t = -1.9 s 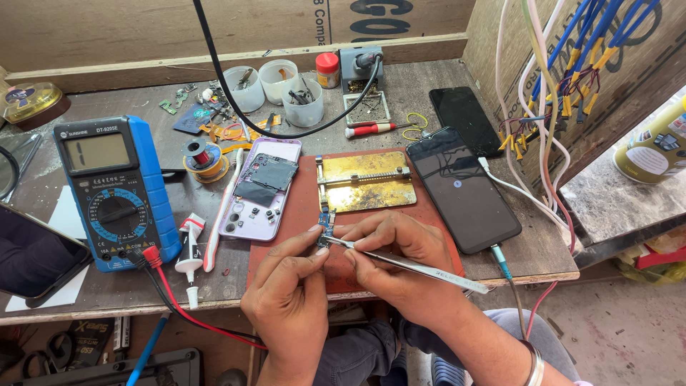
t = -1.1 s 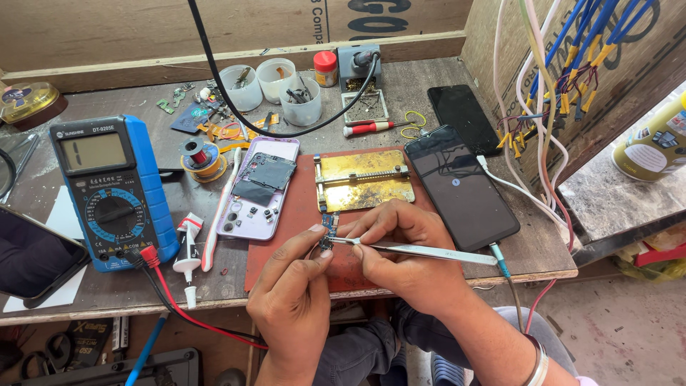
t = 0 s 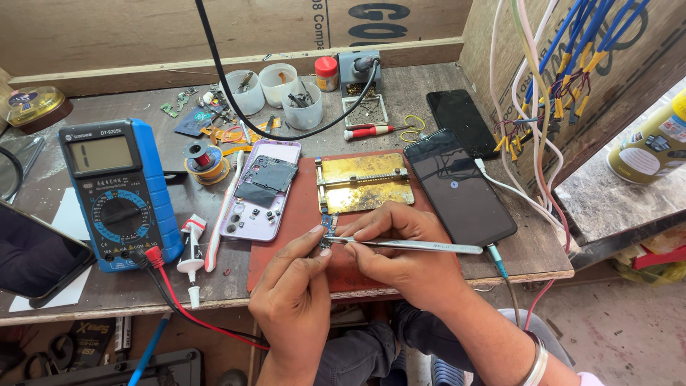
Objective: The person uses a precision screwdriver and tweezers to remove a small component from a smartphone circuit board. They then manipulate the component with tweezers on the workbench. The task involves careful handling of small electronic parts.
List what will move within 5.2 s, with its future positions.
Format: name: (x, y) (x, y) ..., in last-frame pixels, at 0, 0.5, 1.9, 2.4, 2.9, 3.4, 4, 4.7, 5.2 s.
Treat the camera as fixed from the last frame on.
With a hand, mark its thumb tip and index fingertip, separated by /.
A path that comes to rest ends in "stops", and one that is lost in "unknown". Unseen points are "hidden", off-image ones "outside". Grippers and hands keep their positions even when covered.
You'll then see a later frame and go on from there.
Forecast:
small blue circuit board: (327, 233) (328, 233) (312, 225) (299, 233) (312, 238) (323, 242) (330, 254) (316, 247) (316, 239)
silver metal tweezers: (405, 244) (407, 246) (424, 244) (423, 245) (424, 245) (424, 247) (401, 248) (415, 248) (409, 242)
left hand: (320, 253)/(322, 254) (323, 253)/(325, 254) (313, 250)/(320, 242) (309, 254)/(322, 237) (309, 250)/(313, 231) (315, 253)/(314, 243) (321, 256)/(297, 231) (325, 250)/(318, 239) (318, 245)/(309, 240)
right hand: (359, 251)/(365, 245) (359, 252)/(365, 245) (371, 235)/(381, 224) (371, 234)/(379, 224) (371, 235)/(379, 224) (370, 235)/(379, 225) (353, 248)/(346, 234) (362, 236)/(356, 221) (354, 246)/(357, 234)

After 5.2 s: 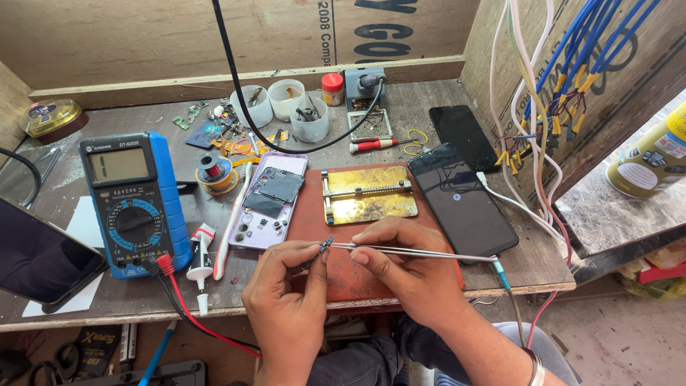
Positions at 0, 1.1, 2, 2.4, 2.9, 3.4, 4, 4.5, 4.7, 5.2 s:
small blue circuit board: (322, 249) (325, 251) (331, 249) (332, 247) (335, 249) (336, 251) (331, 248) (319, 256) stops
silver metal tweezers: (413, 252) (406, 274) (410, 262) (406, 273) (412, 257) (415, 256) (409, 256) (415, 258) (413, 263) (414, 271)
left hand: (323, 254)/(314, 250) (331, 260)/(321, 256) (328, 263)/(326, 256) (329, 262)/(327, 255) (330, 263)/(327, 260) (327, 265)/(327, 260) (330, 264)/(327, 259) (325, 258)/(314, 252) stops
right hand: (359, 256)/(362, 244) (348, 259)/(352, 247) (355, 258)/(357, 250) (346, 260)/(350, 249) (354, 259)/(357, 251) (353, 258)/(359, 253) (353, 259)/(359, 253) (359, 258)/(366, 248) (356, 263)/(364, 256) (356, 267)/(363, 259)

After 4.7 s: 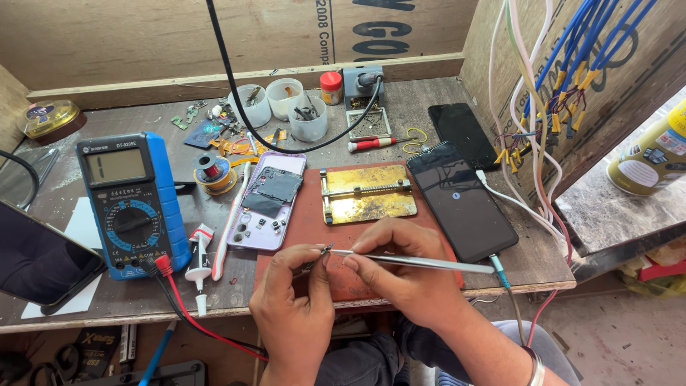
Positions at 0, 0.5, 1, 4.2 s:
small blue circuit board: (320, 254) (323, 254) (325, 254) (337, 250)
silver metal tweezers: (413, 262) (414, 271) (411, 270) (425, 227)
left hand: (324, 259)/(313, 253) (324, 260)/(314, 255) (327, 260)/(318, 253) (343, 251)/(340, 251)
right hand: (355, 263)/(363, 256) (355, 267)/(362, 258) (352, 261)/(359, 251) (375, 228)/(382, 227)

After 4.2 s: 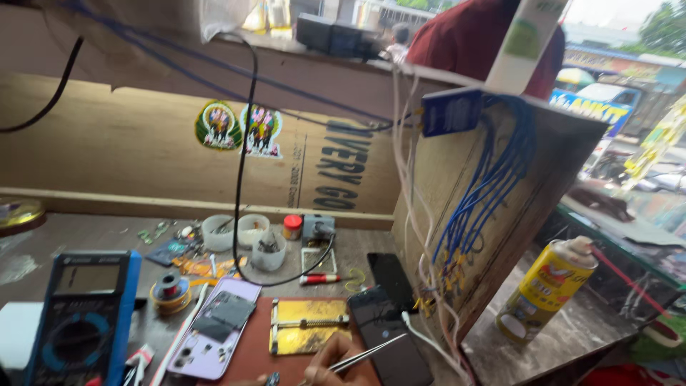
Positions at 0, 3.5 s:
silver metal tweezers: (359, 358) (325, 345)
left hand: (278, 381)/(275, 380) outside/(287, 385)

